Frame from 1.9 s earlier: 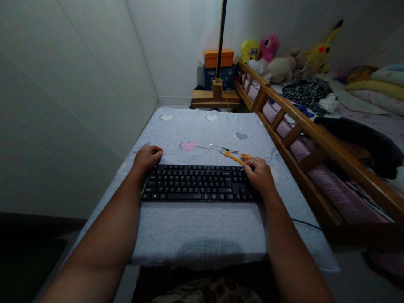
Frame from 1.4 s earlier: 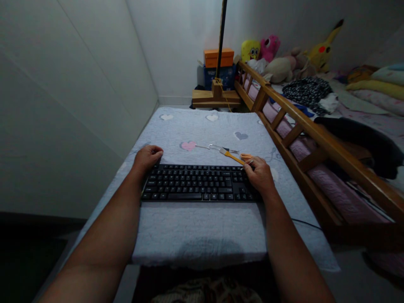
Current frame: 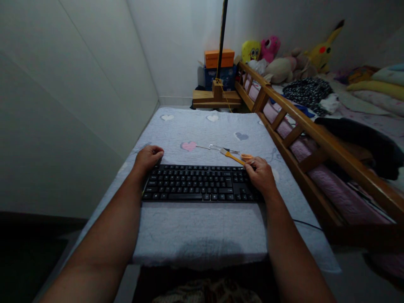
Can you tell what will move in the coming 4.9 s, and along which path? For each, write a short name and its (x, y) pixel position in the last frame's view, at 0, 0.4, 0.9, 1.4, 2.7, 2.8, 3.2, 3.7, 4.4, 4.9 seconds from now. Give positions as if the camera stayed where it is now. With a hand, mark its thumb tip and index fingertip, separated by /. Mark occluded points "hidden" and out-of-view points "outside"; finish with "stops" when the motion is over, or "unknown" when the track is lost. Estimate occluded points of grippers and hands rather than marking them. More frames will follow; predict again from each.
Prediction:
small white cotton swab: (249, 162) (249, 162) (250, 164) (253, 164) (253, 163) (253, 163) (254, 164) (253, 166) stops
right hand: (245, 164)/(244, 168) (245, 164)/(243, 167) (248, 166)/(247, 170) (249, 165)/(249, 171) (249, 164)/(248, 168) (250, 164)/(249, 168) (250, 166)/(249, 170) (250, 167)/(247, 170) (251, 170)/(249, 175) (250, 169)/(248, 173)

